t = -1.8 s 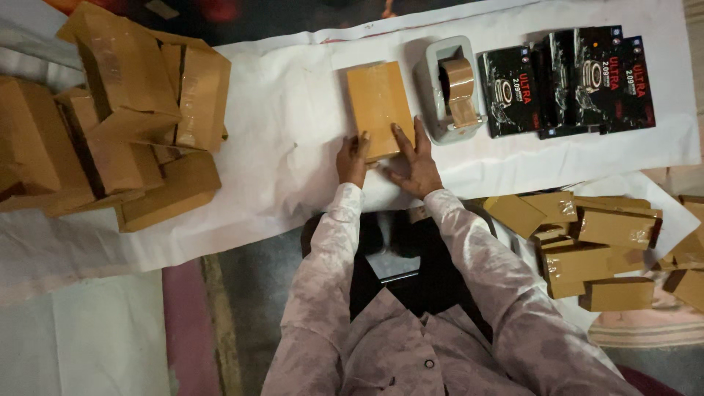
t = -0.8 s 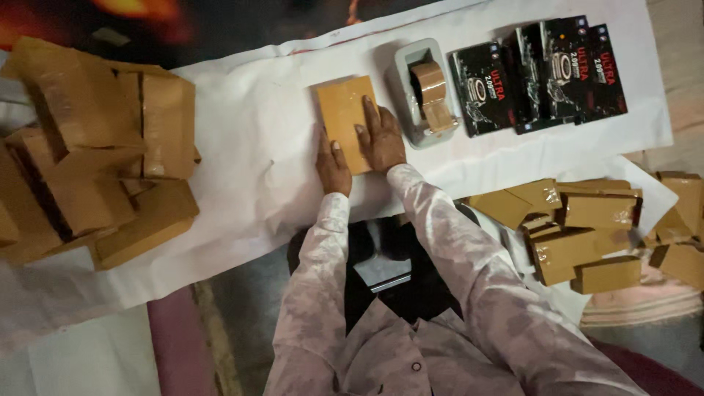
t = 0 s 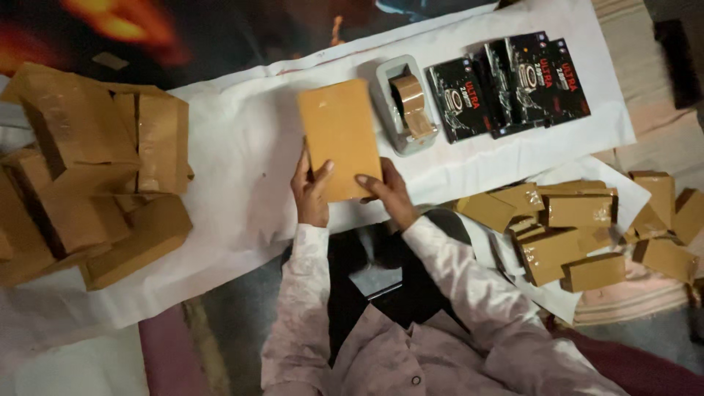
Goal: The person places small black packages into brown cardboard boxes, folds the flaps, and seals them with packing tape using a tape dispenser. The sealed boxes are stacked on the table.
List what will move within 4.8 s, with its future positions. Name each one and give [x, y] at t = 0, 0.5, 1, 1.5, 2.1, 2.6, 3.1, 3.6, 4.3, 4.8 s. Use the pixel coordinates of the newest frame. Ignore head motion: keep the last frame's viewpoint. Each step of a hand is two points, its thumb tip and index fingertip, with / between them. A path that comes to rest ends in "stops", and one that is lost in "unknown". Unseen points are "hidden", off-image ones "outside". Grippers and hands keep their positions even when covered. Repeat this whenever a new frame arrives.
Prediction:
sealed brown cardboard box: [340, 140] [548, 25] [503, 30] stops
brown cardboard box with flaps: [156, 143] [156, 143] [156, 143] [156, 143] [156, 143] [156, 143] [156, 143] [156, 143] [141, 124] [313, 125]
small black ULTRA package: [460, 99] [460, 99] [460, 99] [460, 99] [465, 99] [463, 98] [486, 82] [298, 190] [280, 202] [280, 202]
left hand: [330, 163]/[311, 138] [328, 184]/[327, 180] [326, 193]/[326, 188] [316, 194]/[319, 190] [291, 179]/[290, 174] [292, 179]/[291, 174] [288, 177]/[286, 174] [215, 160]/[211, 153] [183, 141]/[104, 112] [297, 150]/[314, 124]
right hand: [361, 177]/[365, 162] [521, 56]/[511, 58] [441, 134]/[438, 137] [469, 139]/[472, 132] [463, 134]/[493, 118] [454, 126]/[481, 83] [487, 109]/[497, 93] [315, 206]/[297, 187] [341, 220]/[327, 202] [375, 180]/[374, 180]

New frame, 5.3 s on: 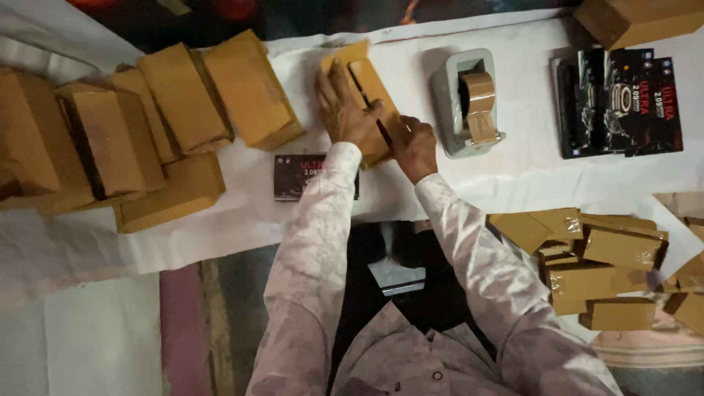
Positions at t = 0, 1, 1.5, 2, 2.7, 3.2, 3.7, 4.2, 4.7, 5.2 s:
brown cardboard box with flaps: [364, 105] [379, 120] [382, 113] [391, 112] [388, 103] [390, 107] [382, 108] [379, 108] [387, 114] [378, 110]
small black ULTRA package: [315, 177] [315, 177] [315, 177] [320, 172] [439, 160] [390, 113] [384, 117] [383, 118] [390, 120] [383, 121]
left hand: [380, 100]/[331, 62] [355, 125]/[325, 79] [366, 149]/[340, 89] [374, 147]/[343, 79] [367, 139]/[339, 74] [373, 142]/[341, 76] [362, 137]/[362, 85] [365, 139]/[362, 98] [354, 135]/[361, 98] [367, 116]/[336, 92]
right hand: [395, 127]/[406, 117] [391, 131]/[394, 112] [395, 138]/[394, 75] [334, 207]/[336, 175] [480, 189]/[440, 148] [417, 118]/[411, 87] [386, 148]/[377, 108] [384, 153]/[400, 99] [414, 151]/[414, 91] [398, 160]/[406, 134]

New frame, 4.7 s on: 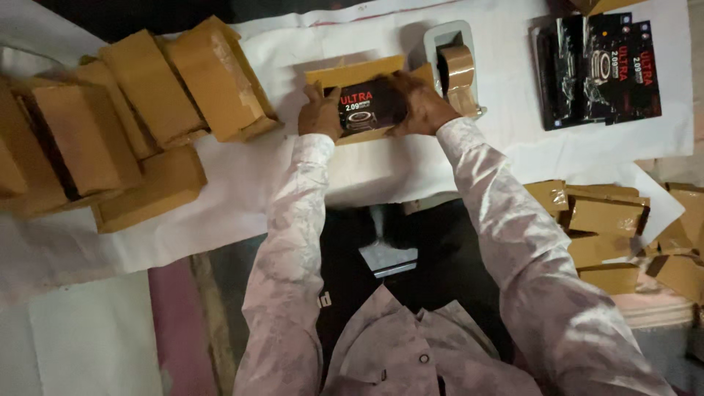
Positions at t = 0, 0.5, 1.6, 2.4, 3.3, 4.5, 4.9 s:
brown cardboard box with flaps: [364, 101] [355, 97] [362, 104] [370, 95] [363, 100] [374, 82] [392, 93]
strip of brown packing tape: hidden hidden hidden [457, 99] [457, 102] [465, 126] [424, 130]
left hand: [331, 125]/[335, 86] [343, 104]/[308, 82] [369, 112]/[342, 74] [401, 127]/[393, 78] [408, 125]/[428, 90] [424, 111]/[444, 74] [425, 122]/[412, 64]
right hand: [392, 137]/[387, 76] [376, 147]/[383, 120] [390, 111]/[408, 87] [466, 101]/[462, 101] [463, 95]/[465, 105] [478, 131]/[477, 135] [434, 133]/[440, 106]

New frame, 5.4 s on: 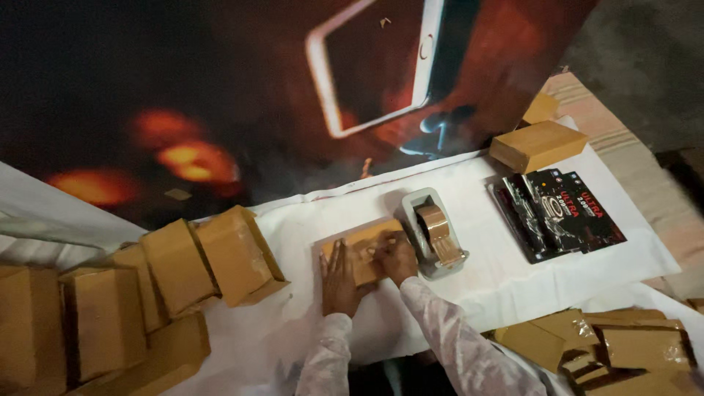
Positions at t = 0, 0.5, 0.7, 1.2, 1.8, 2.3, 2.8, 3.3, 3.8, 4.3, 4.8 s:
left hand: [376, 287]/[346, 245] [379, 294]/[349, 251] [380, 292]/[354, 246] [359, 282]/[340, 245] [362, 287]/[341, 244] [345, 298]/[340, 252] [349, 261]/[341, 242] [355, 263]/[350, 240] [358, 262]/[349, 243] [359, 261]/[352, 239] [358, 252]/[351, 231]
right hand: [375, 252]/[388, 238] [377, 245]/[388, 241] [378, 243]/[386, 243] [355, 291]/[361, 253] [345, 277]/[359, 238] [343, 273]/[352, 237] [354, 258]/[363, 234] [360, 260]/[369, 233] [360, 259]/[369, 233] [362, 259]/[372, 235] [361, 250]/[369, 226]

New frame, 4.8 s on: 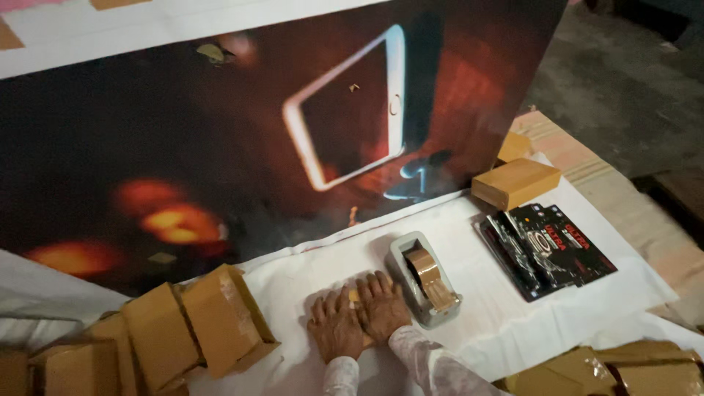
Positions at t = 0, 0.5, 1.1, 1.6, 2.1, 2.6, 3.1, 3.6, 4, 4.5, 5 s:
brown cardboard box with flaps: [356, 311] [355, 317] [353, 329] [352, 328] [351, 333] [349, 331] [348, 333] [350, 330] [347, 328] [346, 321] [348, 335]
left hand: [353, 309]/[345, 288] [353, 305]/[332, 286] [350, 317]/[332, 299] [347, 319]/[331, 302] [346, 319]/[331, 303] [346, 319]/[330, 299] [343, 320]/[329, 301] [331, 328]/[322, 309] [328, 321]/[321, 320] [344, 323]/[331, 301] [353, 310]/[343, 288]
right hand: [357, 306]/[362, 280] [358, 305]/[371, 276] [352, 315]/[367, 284] [350, 319]/[367, 291] [349, 317]/[365, 291] [349, 316]/[362, 289] [348, 318]/[355, 291] [332, 325]/[339, 298] [357, 336]/[368, 307] [349, 306]/[351, 283] [366, 356]/[361, 331]

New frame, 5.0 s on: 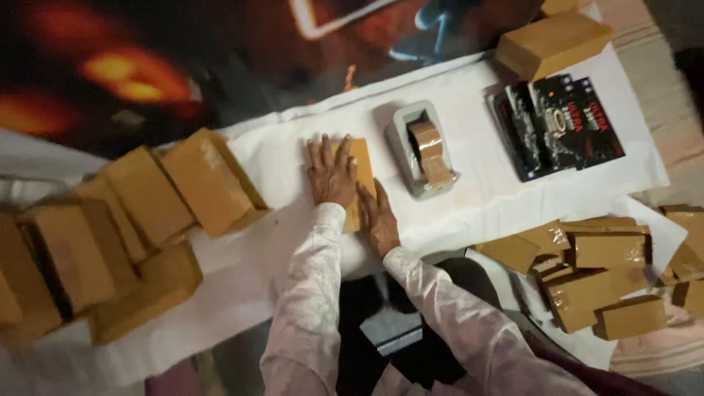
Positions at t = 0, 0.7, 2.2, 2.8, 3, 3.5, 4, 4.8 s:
brown cardboard box with flaps: [347, 185] [344, 190] [353, 213] [367, 212] [359, 223] [357, 245] [564, 72] [527, 36]
left hand: [353, 160]/[344, 136] [303, 172]/[299, 183] [312, 205]/[309, 194] [324, 191]/[303, 188] [349, 214]/[307, 216] [335, 218]/[323, 203] [338, 209]/[312, 190] [321, 213]/[302, 198]
right hand: [363, 205]/[361, 182] [367, 179]/[390, 157] [355, 197]/[360, 168] [370, 209]/[395, 203] [370, 210]/[384, 206] [385, 262]/[378, 239] [550, 95]/[536, 86] [246, 224]/[271, 175]

